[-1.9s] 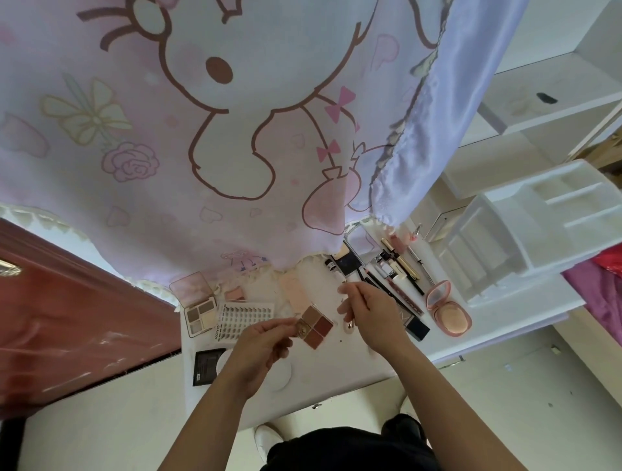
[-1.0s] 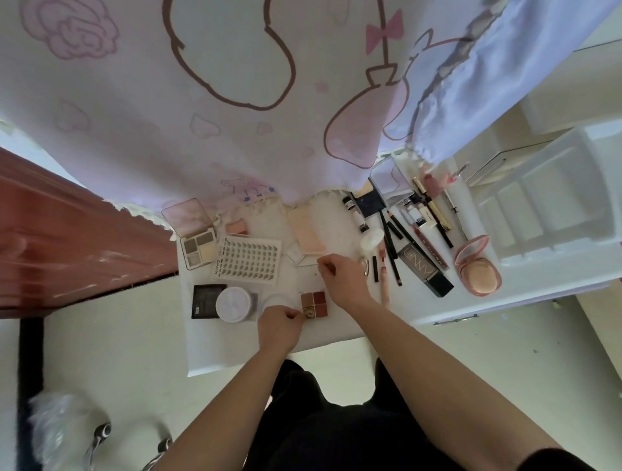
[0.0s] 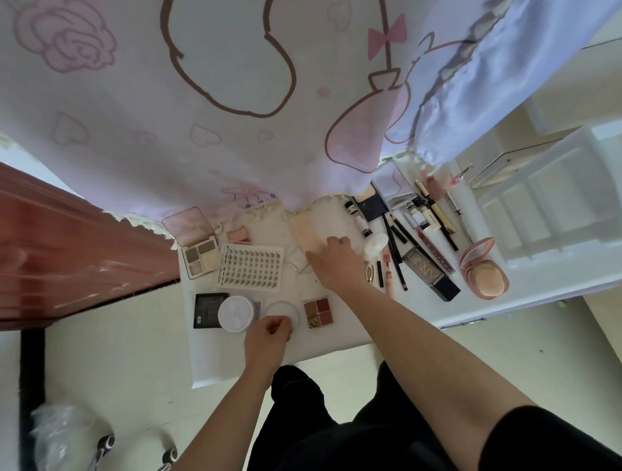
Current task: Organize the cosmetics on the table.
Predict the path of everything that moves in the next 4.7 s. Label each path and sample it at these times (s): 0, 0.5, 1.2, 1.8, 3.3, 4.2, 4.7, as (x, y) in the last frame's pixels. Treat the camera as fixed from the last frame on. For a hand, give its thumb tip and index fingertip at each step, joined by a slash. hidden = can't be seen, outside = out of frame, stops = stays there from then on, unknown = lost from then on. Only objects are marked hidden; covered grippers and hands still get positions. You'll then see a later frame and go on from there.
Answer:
peach cosmetic tube: (308, 236) (311, 240) (329, 282) (349, 287) (354, 261) (341, 233) (331, 240)
small peach tube cap: (299, 218) (296, 220) (290, 259) (300, 260) (284, 244) (311, 229) (311, 229)
left hand: (288, 322)/(293, 326) (261, 281)/(267, 282) (300, 269)/(294, 239) (299, 263)/(305, 240) (292, 245)/(280, 240) (295, 219)/(290, 216) (257, 291)/(260, 285)
right hand: (311, 250)/(329, 244) (320, 251)/(327, 248) (347, 273)/(340, 286) (363, 272)/(346, 271) (359, 269)/(358, 258) (338, 262)/(359, 237) (296, 271)/(303, 253)

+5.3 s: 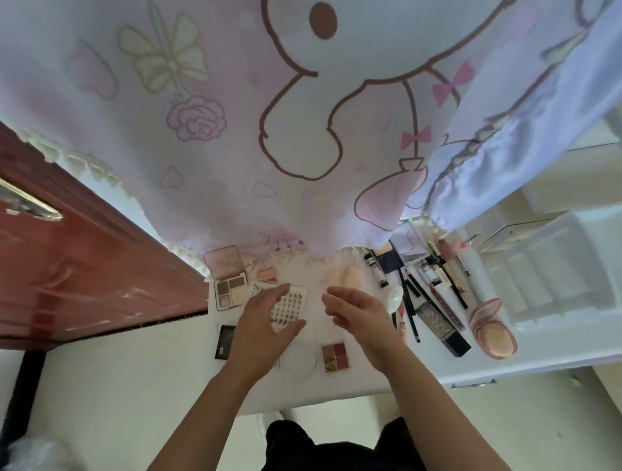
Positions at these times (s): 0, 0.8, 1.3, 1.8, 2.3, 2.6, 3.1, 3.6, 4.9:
small square white powder compact: (328, 300) (343, 326) (323, 321) (330, 323) (349, 336) (325, 320) (317, 296) (324, 284) (325, 286)
left hand: (302, 321)/(289, 285) (352, 352)/(342, 309) (332, 338)/(319, 301) (320, 314)/(348, 320) (335, 329)/(347, 325) (315, 318)/(318, 315) (308, 290)/(311, 293) (315, 279)/(317, 288) (224, 399)/(235, 380)
right hand: (323, 300)/(325, 292) (349, 336)/(341, 318) (354, 314)/(353, 299) (363, 297)/(360, 283) (368, 297)/(364, 294) (371, 309)/(367, 299) (356, 304)/(348, 285) (360, 309)/(353, 282) (257, 367)/(252, 331)

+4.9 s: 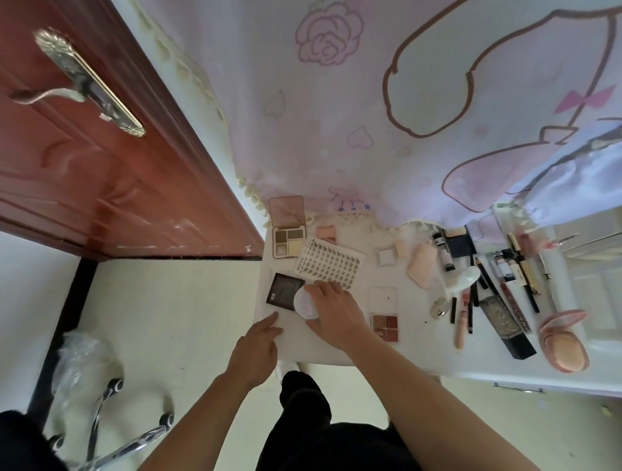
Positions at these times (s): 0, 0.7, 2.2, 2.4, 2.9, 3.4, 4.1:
round white powder jar: (308, 302) (379, 314) hidden (447, 347) stops
clear nine-pan pastel palette: hidden (315, 306) (329, 296) (364, 249) (435, 237) (422, 253) (323, 332)
left hand: (271, 341)/(282, 327) (311, 331)/(311, 301) (341, 320)/(318, 285) (370, 275)/(341, 230) (447, 232)/(438, 199) (402, 218)/(417, 214) (303, 333)/(309, 328)
right hand: (308, 320)/(308, 285) (367, 328)/(396, 292) (384, 295)/(380, 279) (402, 256)/(391, 241) (546, 210)/(481, 206) (546, 212)/(491, 225) (365, 296)/(358, 286)

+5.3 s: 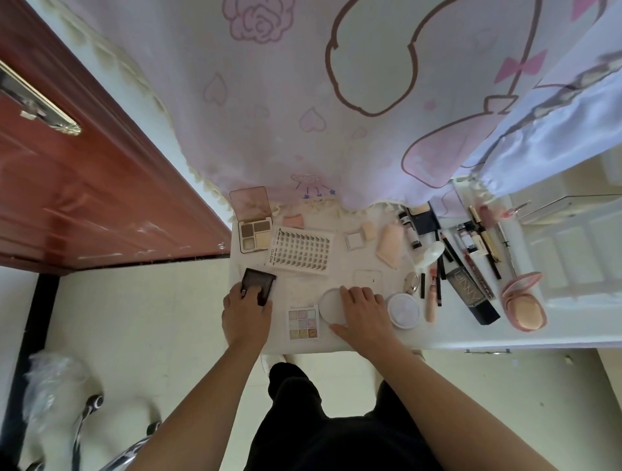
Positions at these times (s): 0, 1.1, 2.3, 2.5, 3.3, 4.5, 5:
black nine-pan brown eyeshadow palette: (257, 286) (291, 286) (350, 273) (364, 293) (380, 330) (241, 313) (243, 310)
left hand: (269, 302)/(258, 292) (278, 264)/(299, 262) (287, 225)/(322, 226) (292, 235)/(334, 245) (314, 262)/(331, 261) (234, 316)/(252, 302) (233, 317)/(247, 300)
right hand: (330, 321)/(344, 286) (331, 258)/(326, 239) (316, 277)/(304, 223) (351, 243)/(321, 220) (380, 207)/(367, 216) (279, 310)/(276, 309) (307, 274)/(311, 241)

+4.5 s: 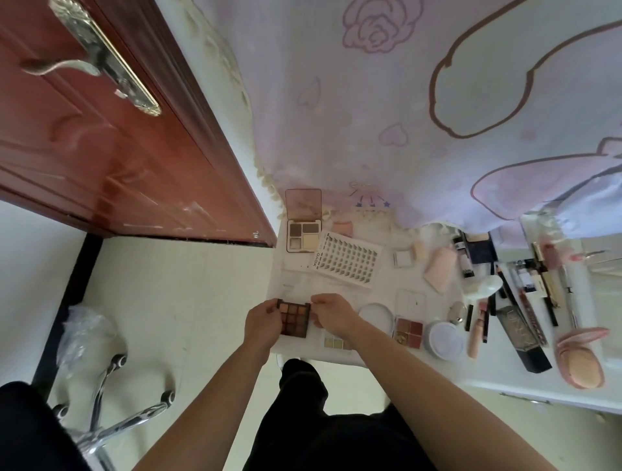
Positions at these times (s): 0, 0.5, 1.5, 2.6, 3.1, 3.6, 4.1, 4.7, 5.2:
clear false eyelash case: (347, 258) (344, 256) (367, 287) (360, 296) (366, 321) (396, 332) (367, 305) (359, 271) (369, 274)
left hand: (274, 315)/(294, 305) (273, 315)/(288, 300) (373, 275)/(363, 254) (331, 244)/(364, 253) (366, 270)/(387, 290) (368, 291)/(382, 305) (331, 278)/(348, 286) (328, 249)/(332, 239) (339, 256)/(350, 258)
right hand: (317, 315)/(316, 315) (350, 285)/(359, 251) (369, 330)/(374, 289) (434, 318)/(413, 285) (441, 285)/(429, 272) (446, 229)/(449, 212) (410, 293)/(401, 283) (417, 266)/(413, 259) (409, 267)/(417, 257)

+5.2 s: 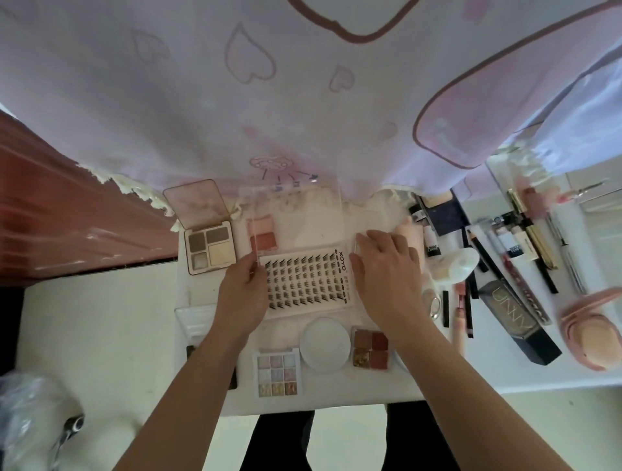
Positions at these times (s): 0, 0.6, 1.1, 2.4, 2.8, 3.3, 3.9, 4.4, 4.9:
white rectangular makeup compact: hidden hidden hidden (239, 313) (239, 313) (222, 328) outside outside hidden
left hand: (258, 267)/(275, 265) (271, 266)/(265, 253) (116, 308)/(110, 268) (133, 380)/(129, 358) (198, 355)/(193, 339) (193, 361)/(190, 348) outside outside unknown
right hand: (357, 258)/(365, 242) (355, 277)/(355, 261) (242, 302)/(266, 262) (181, 369)/(193, 346) (224, 335)/(233, 319) (217, 336)/(226, 332) outside outside unknown

